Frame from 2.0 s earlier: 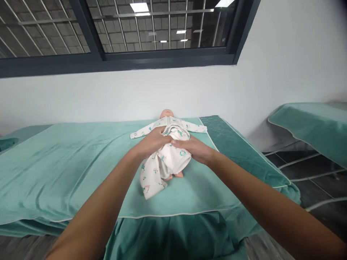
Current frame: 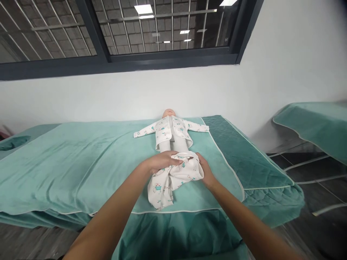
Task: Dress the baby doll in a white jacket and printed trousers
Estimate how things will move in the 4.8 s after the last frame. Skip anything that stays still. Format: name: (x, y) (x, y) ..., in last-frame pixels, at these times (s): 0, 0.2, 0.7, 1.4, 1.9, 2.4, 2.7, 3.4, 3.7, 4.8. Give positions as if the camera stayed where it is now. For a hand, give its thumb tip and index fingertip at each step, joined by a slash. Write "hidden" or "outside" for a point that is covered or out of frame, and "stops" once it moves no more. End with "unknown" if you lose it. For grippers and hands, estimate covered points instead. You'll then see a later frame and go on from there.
printed white baby trousers: (173, 176) (174, 174) (171, 159) (166, 152) (167, 149) (169, 149) (169, 149) (170, 149) stops
left hand: (185, 164)/(185, 160) (181, 167)/(183, 161) (171, 145)/(172, 143) (168, 137)/(171, 137) (169, 137)/(170, 136) (167, 133)/(168, 132) (170, 138)/(171, 135) (170, 136)/(172, 136) (167, 133)/(169, 136) (165, 135)/(167, 135)
right hand: (188, 163)/(191, 163) (189, 157)/(191, 159) (186, 145)/(189, 147) (173, 139)/(176, 139) (173, 126)/(175, 134) (170, 132)/(170, 134) (170, 129)/(172, 133) (169, 133)/(169, 133) (167, 136)/(167, 136) (168, 142)/(168, 142)

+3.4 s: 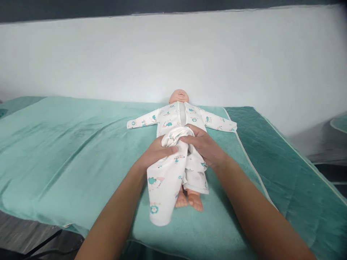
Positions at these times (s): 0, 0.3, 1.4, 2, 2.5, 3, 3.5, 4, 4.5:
printed white baby trousers: (176, 168) (177, 167) (178, 162) (182, 166) (186, 180) (194, 198) (184, 200) (184, 198) (186, 191)
left hand: (180, 146)/(181, 141) (175, 139)/(177, 139) (170, 143)/(173, 139) (174, 156)/(179, 143) (183, 186)/(181, 177) (197, 222)/(188, 198) (167, 221)/(169, 212) (165, 214)/(167, 202) (162, 190)/(165, 179)
right hand: (178, 138)/(178, 136) (174, 144)/(173, 142) (174, 157)/(173, 153) (174, 147)/(171, 143) (178, 168)/(181, 166) unknown

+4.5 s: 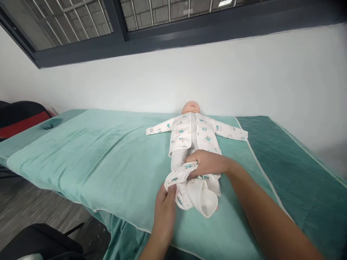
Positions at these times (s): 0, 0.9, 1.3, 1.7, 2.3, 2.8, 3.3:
printed white baby trousers: (195, 188) (186, 175) (187, 169) (190, 168) (191, 168) (193, 168) (193, 171)
left hand: (175, 181)/(178, 175) (174, 148)/(172, 156) (172, 144)/(170, 150) (170, 164)/(168, 173) (170, 161)/(168, 169) (164, 158)/(165, 165) (182, 149)/(180, 143)
right hand: (187, 179)/(194, 174) (189, 180)/(190, 173) (191, 166)/(191, 163) (192, 160)/(188, 159) (191, 159)/(188, 159) (190, 162)/(193, 160) (195, 145)/(203, 139)

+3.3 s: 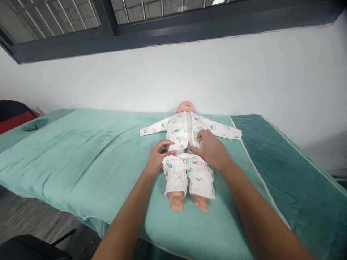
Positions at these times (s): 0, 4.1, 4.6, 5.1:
white baby jacket: (188, 131) (199, 137) (193, 136) (193, 136)
left hand: (176, 151)/(174, 144) (161, 123)/(160, 125) (160, 122)/(159, 125) (153, 120)/(152, 126)

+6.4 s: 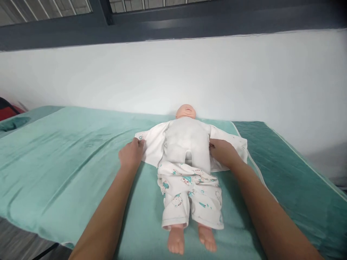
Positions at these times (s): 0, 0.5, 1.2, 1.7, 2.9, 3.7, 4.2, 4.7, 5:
printed white baby trousers: (190, 191) (190, 191) (191, 186) (191, 174) (190, 174) (191, 172) stops
white baby jacket: (191, 144) (189, 129) stops
left hand: (143, 141)/(140, 145) (173, 161)/(171, 160) (170, 158)/(163, 161) (165, 137)/(161, 141) (173, 144)/(174, 145) (173, 142)/(179, 143) (175, 144)/(180, 145) (173, 146)/(179, 144) (173, 146)/(179, 143)
right hand: (214, 146)/(211, 150) (204, 164)/(207, 168) (194, 156)/(202, 165) (214, 136)/(215, 141) (211, 158)/(211, 153) (206, 147)/(214, 153) (206, 152)/(208, 148) (203, 152)/(201, 148) (203, 151)/(200, 141)

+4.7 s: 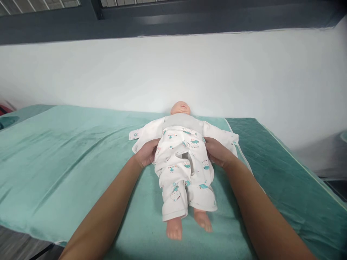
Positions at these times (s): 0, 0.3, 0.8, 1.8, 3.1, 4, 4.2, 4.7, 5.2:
printed white baby trousers: (185, 169) (185, 168) (186, 169) (185, 170) (183, 168) (180, 174) (180, 172) (184, 169) (184, 171)
left hand: (166, 143)/(173, 141) (166, 143)/(173, 140) (173, 147)/(176, 142) (169, 149)/(172, 141) (161, 134)/(164, 131) (171, 140)/(167, 141) (170, 140)/(165, 141) (167, 121)/(162, 125) (166, 128)/(162, 132)
right hand: (195, 148)/(194, 144) (196, 147)/(192, 137) (199, 148)/(198, 145) unknown

